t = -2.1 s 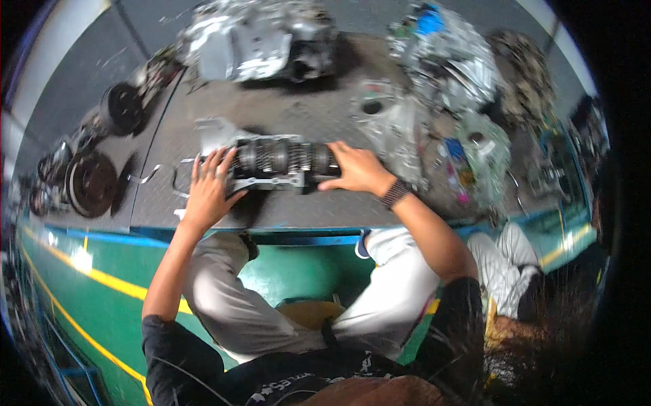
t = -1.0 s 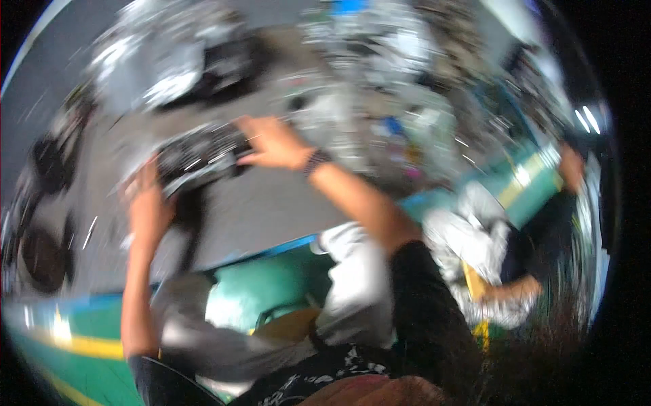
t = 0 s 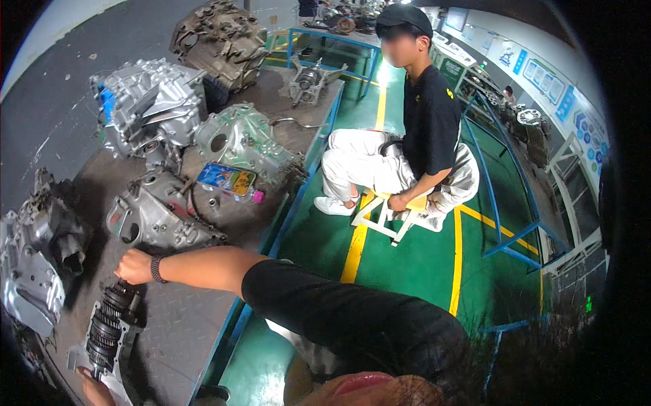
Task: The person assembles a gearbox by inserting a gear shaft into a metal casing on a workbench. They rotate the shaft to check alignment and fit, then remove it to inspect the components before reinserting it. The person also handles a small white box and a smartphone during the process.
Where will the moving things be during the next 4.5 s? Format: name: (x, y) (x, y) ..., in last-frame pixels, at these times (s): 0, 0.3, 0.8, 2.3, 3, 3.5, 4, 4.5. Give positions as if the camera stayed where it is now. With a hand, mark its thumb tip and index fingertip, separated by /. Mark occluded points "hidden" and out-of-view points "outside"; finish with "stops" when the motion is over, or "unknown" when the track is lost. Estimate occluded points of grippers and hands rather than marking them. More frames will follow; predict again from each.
left hand: (91, 372)/(81, 367) (96, 384)/(84, 371) (92, 372)/(80, 364) (105, 389)/(90, 374) (98, 379)/(89, 376) stops

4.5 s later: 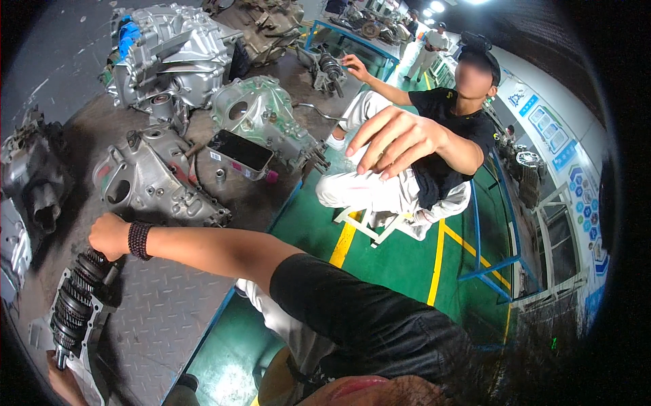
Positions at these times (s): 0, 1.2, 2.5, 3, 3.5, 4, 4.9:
steel gear shaft: (78, 294) (81, 305) (81, 305) (81, 305) (81, 305) (89, 308) (93, 305)
open silver gearbox half casing: (81, 327) (81, 327) (92, 340) (92, 344) (96, 361) (102, 370) (102, 370)
left hand: (58, 360)/(54, 355) (97, 395)/(64, 384) (136, 405)/(110, 390) outside/(109, 389) outside/(121, 394) (102, 401)/(74, 389) (88, 383)/(74, 377)
right hand: (109, 251)/(107, 244) (130, 241)/(101, 226) (189, 341)/(195, 341) (220, 354)/(237, 349) (211, 358)/(226, 352) (122, 234)/(93, 228) (108, 230)/(101, 233)

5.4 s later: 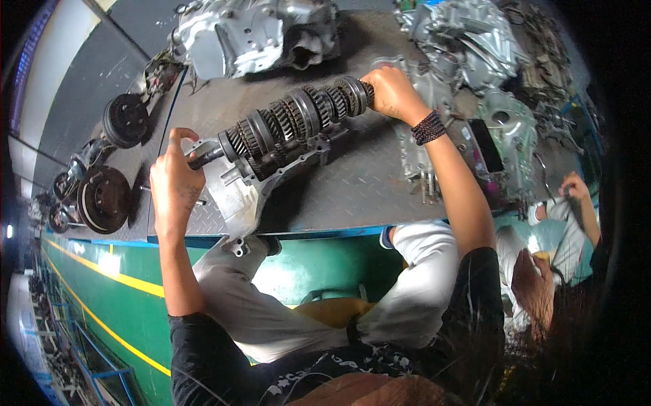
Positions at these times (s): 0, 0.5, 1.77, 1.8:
steel gear shaft: (290, 119) (418, 128) (559, 173) (564, 173)
left hand: (192, 159)/(189, 139) (273, 131)/(289, 95) (525, 103)/(538, 88) (535, 102)/(548, 88)
right hand: (372, 93)/(365, 89) (471, 133)/(464, 116) (527, 122)/(540, 124) (531, 118)/(545, 123)

